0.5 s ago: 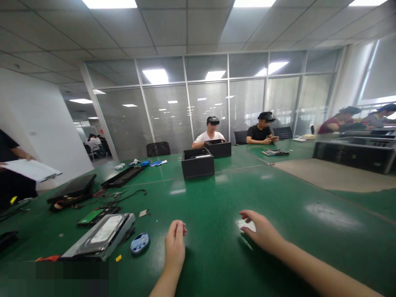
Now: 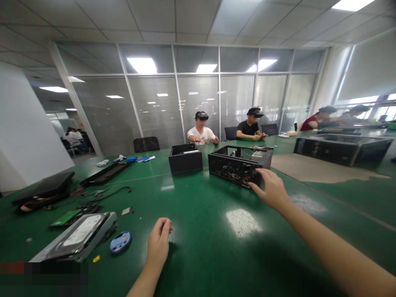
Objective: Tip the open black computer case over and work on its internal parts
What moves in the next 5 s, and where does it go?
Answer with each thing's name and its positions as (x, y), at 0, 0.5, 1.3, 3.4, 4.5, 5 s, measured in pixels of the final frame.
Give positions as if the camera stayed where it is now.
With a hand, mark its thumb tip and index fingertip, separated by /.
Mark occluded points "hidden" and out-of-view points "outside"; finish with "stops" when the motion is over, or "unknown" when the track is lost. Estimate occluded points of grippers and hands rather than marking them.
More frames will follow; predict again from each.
open black computer case with dark fan and mesh panel: (238, 166) (248, 175) (285, 266) hidden (203, 149) (203, 149)
right hand: (252, 183)/(257, 171) (258, 169)/(260, 165) (227, 210)/(236, 203) unknown

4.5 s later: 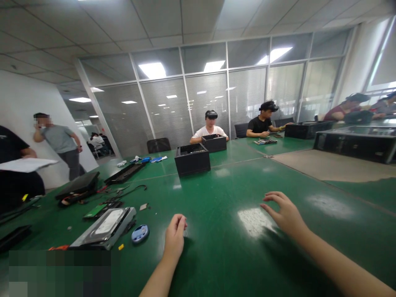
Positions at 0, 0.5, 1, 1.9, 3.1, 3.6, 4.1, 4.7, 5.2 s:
open black computer case with teal fan: (214, 144) (214, 144) (260, 177) (241, 243) (251, 238) (251, 242) (228, 183) (213, 145) (213, 145)
left hand: (184, 218)/(186, 222) (188, 217)/(187, 220) (190, 218)/(189, 222) (181, 217)/(184, 206) (185, 214)/(185, 204) (183, 214)/(186, 205) (169, 212)/(175, 203) (168, 213)/(172, 207) (182, 215)/(184, 209)
right hand: (264, 206)/(265, 203) (266, 202)/(270, 184) (248, 179)/(254, 173) (219, 255)/(206, 234) (218, 189)/(217, 188) (218, 196)/(214, 191) unknown

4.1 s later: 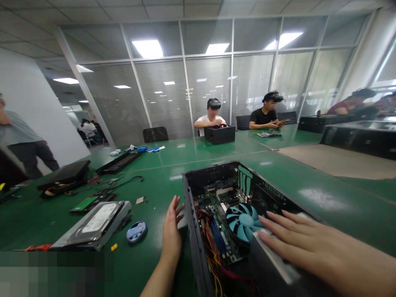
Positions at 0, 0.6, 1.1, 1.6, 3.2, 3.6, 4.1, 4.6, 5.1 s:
open black computer case with teal fan: (238, 175) (218, 132) stops
open black computer case with dark fan and mesh panel: (220, 134) (220, 134) (220, 134) (269, 167) (298, 263) (298, 263) (298, 263) (232, 188) (196, 146)
left hand: (171, 209)/(176, 198) (169, 211)/(174, 202) (187, 213)/(188, 205) (189, 212)/(189, 204) (196, 213)/(197, 205) (197, 214)/(198, 206) (194, 217)/(196, 209) (164, 214)/(167, 210) (171, 213)/(173, 210)

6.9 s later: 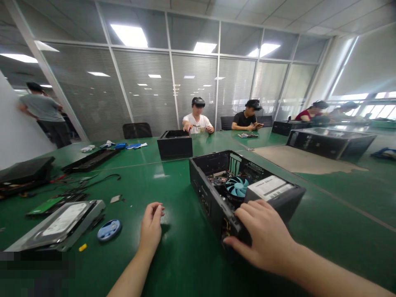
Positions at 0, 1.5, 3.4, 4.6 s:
open black computer case with teal fan: (244, 196) (252, 233) hidden (194, 139)
left hand: (160, 206)/(162, 206) (165, 208)/(167, 208) (133, 213)/(137, 213) (161, 208)/(163, 213)
right hand: (226, 239)/(237, 227) (219, 205)/(206, 198) unknown

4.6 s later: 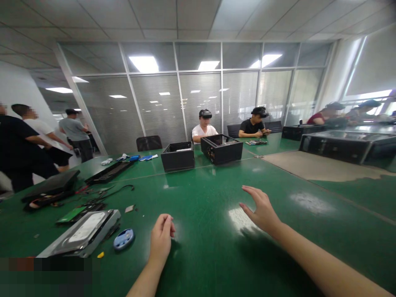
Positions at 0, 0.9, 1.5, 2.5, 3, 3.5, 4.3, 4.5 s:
open black computer case with dark fan and mesh panel: (222, 149) (261, 233) (271, 268) (271, 268) (271, 268) (234, 240) (201, 151) (201, 151)
left hand: (172, 217)/(173, 221) (176, 216)/(176, 221) (178, 218)/(178, 223) (182, 220)/(183, 228) (181, 220)/(183, 227) (151, 218)/(155, 220) (168, 219)/(169, 220) (174, 219)/(174, 220)
right hand: (243, 202)/(243, 188) outside/(258, 279) (234, 224)/(233, 217) (232, 197)/(230, 196) (237, 229)/(233, 214) (264, 260)/(228, 223) (220, 223)/(215, 213) (240, 205)/(238, 196)

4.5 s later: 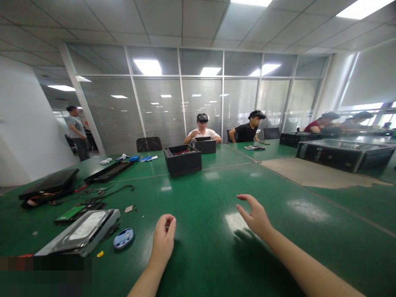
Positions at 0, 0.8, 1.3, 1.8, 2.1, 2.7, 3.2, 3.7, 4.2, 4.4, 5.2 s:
open black computer case with teal fan: (204, 145) (245, 176) (249, 191) (261, 224) (272, 255) (272, 255) (272, 255) (235, 225) (180, 160) stops
left hand: (175, 220)/(175, 221) (177, 220)/(176, 220) (175, 218)/(174, 218) (178, 219)/(176, 219) (178, 219)/(176, 218) (181, 220)/(178, 218) (178, 220)/(175, 218) (161, 223)/(154, 216) (161, 219)/(158, 216) (168, 221)/(166, 216) (174, 224)/(174, 218)
right hand: (240, 208)/(238, 199) (235, 190)/(240, 173) (245, 196)/(247, 193) unknown

